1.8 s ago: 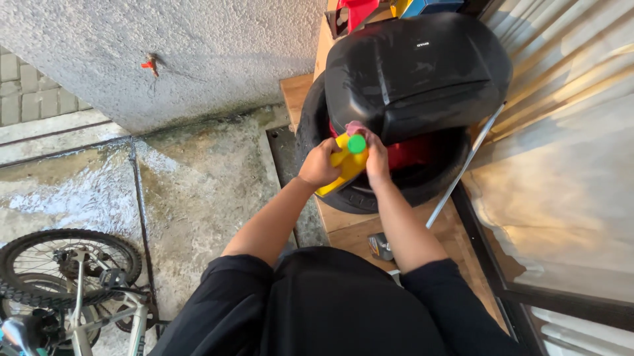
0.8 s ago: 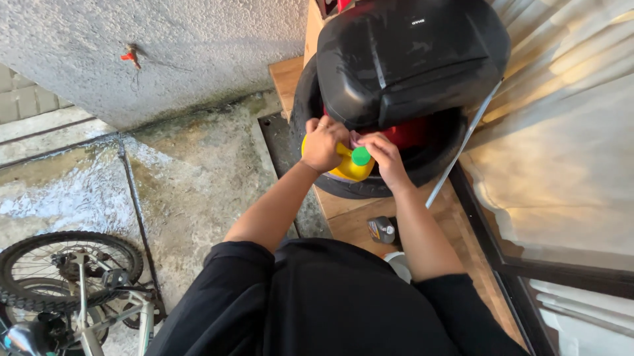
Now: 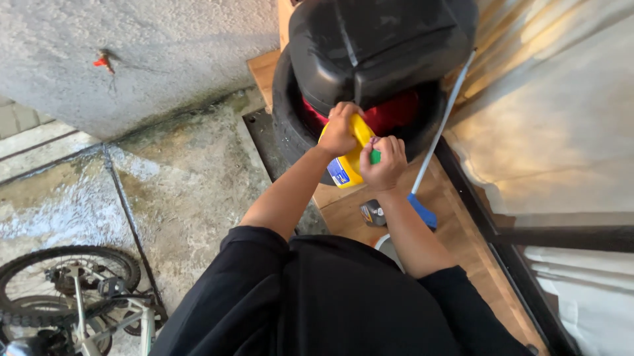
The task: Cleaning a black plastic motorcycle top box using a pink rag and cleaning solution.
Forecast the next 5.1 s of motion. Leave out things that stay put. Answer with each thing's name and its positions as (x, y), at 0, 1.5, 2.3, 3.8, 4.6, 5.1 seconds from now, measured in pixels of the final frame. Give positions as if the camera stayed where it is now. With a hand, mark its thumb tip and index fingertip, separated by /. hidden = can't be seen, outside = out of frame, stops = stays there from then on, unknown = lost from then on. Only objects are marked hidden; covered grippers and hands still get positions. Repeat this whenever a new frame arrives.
yellow coolant jug with green cap: (350, 156) (360, 146) (348, 139) (349, 141) (350, 144) (334, 140)
pink rag: (374, 142) (367, 102) (374, 128) (356, 145) (383, 123) (368, 121)
left hand: (362, 136)/(363, 114) (374, 164)/(364, 131) (347, 130)/(353, 111) (355, 125)/(354, 104) (350, 134)/(350, 112) (322, 121)/(328, 103)
right hand: (370, 143)/(373, 147) (358, 93)/(367, 100) (377, 131)/(378, 124) (349, 168)/(355, 143) (383, 130)/(378, 114) (371, 135)/(363, 130)

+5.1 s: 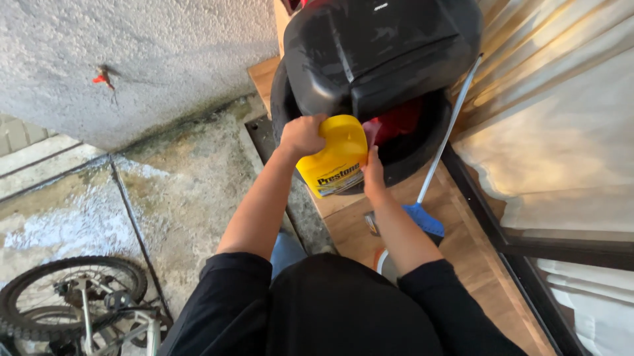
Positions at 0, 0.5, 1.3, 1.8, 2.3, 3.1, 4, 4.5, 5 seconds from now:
yellow coolant jug with green cap: (334, 158) (320, 158) (345, 185) (367, 152) (369, 166) (333, 160) (343, 182) (331, 155) (314, 160)
pink rag: (371, 133) (360, 145) (367, 164) (378, 168) (404, 167) (348, 119) (363, 145) (342, 125) (321, 137)
left hand: (320, 139)/(327, 120) (295, 139)/(305, 125) (350, 173)/(352, 163) (377, 149)/(356, 139) (387, 150)/(364, 138) (322, 149)/(323, 134) (339, 167)/(333, 154) (331, 153)/(329, 139) (286, 159)/(286, 147)
right hand: (374, 148)/(366, 142) (361, 146)/(348, 148) (347, 181)/(360, 167) (366, 158)/(379, 153) (415, 157)/(406, 163) (362, 132)/(355, 126) (371, 150)/(371, 158) (347, 146)/(345, 127) (314, 152)/(315, 128)

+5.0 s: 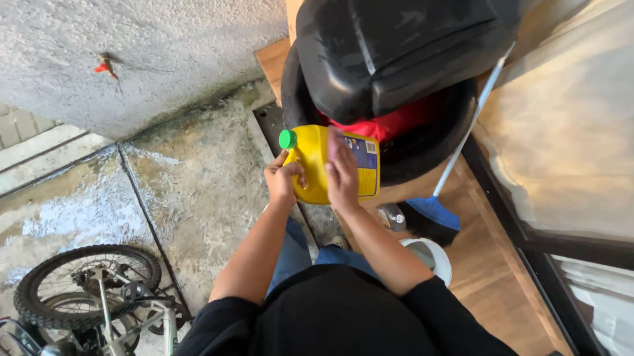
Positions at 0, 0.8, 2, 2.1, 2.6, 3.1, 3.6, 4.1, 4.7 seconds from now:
yellow coolant jug with green cap: (326, 165) (321, 165) (325, 176) (334, 178) (365, 170) (354, 175) (335, 164) (332, 165) (325, 155)
pink rag: (336, 145) (320, 167) (375, 131) (376, 131) (383, 127) (363, 156) (367, 142) (357, 141) (340, 138)
left hand: (297, 165)/(296, 150) (279, 176)/(279, 177) (292, 190)/(291, 179) (295, 192)/(297, 181) (347, 185)/(352, 164) (351, 175)/(359, 163) (313, 149)/(310, 149) (285, 141)/(285, 148) (275, 167)/(274, 166)
right hand: (328, 161)/(330, 137) (328, 183)/(325, 171) (374, 146)/(376, 139) (393, 153)/(383, 157) (394, 143)/(385, 144) (367, 165)/(358, 158) (365, 152)/(363, 142) (371, 149)/(361, 154) (337, 164)/(338, 144)

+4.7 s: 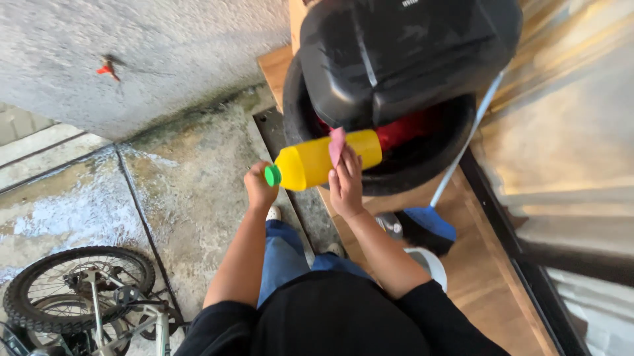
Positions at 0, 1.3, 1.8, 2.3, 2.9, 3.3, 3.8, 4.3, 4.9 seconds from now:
yellow coolant jug with green cap: (322, 161) (210, 108) (233, 64) (257, 31) (284, 22) (275, 30) stops
pink rag: (337, 145) (229, 115) (240, 69) (260, 41) (281, 29) (263, 26) (281, 64) (334, 200) (387, 259)
left hand: (272, 172)/(271, 170) (211, 103)/(219, 110) (227, 42)/(227, 71) (240, 45)/(245, 53) (267, 35)/(274, 43) (255, 49)/(267, 59) (280, 45)/(292, 60) (342, 189)/(345, 205) (372, 233)/(373, 231)
right hand: (333, 171)/(335, 151) (220, 109)/(223, 115) (222, 73)/(228, 63) (252, 30)/(257, 25) (276, 21)/(279, 21) (274, 15)/(265, 17) (282, 59)/(281, 56) (357, 188)/(341, 194) (383, 252)/(387, 251)

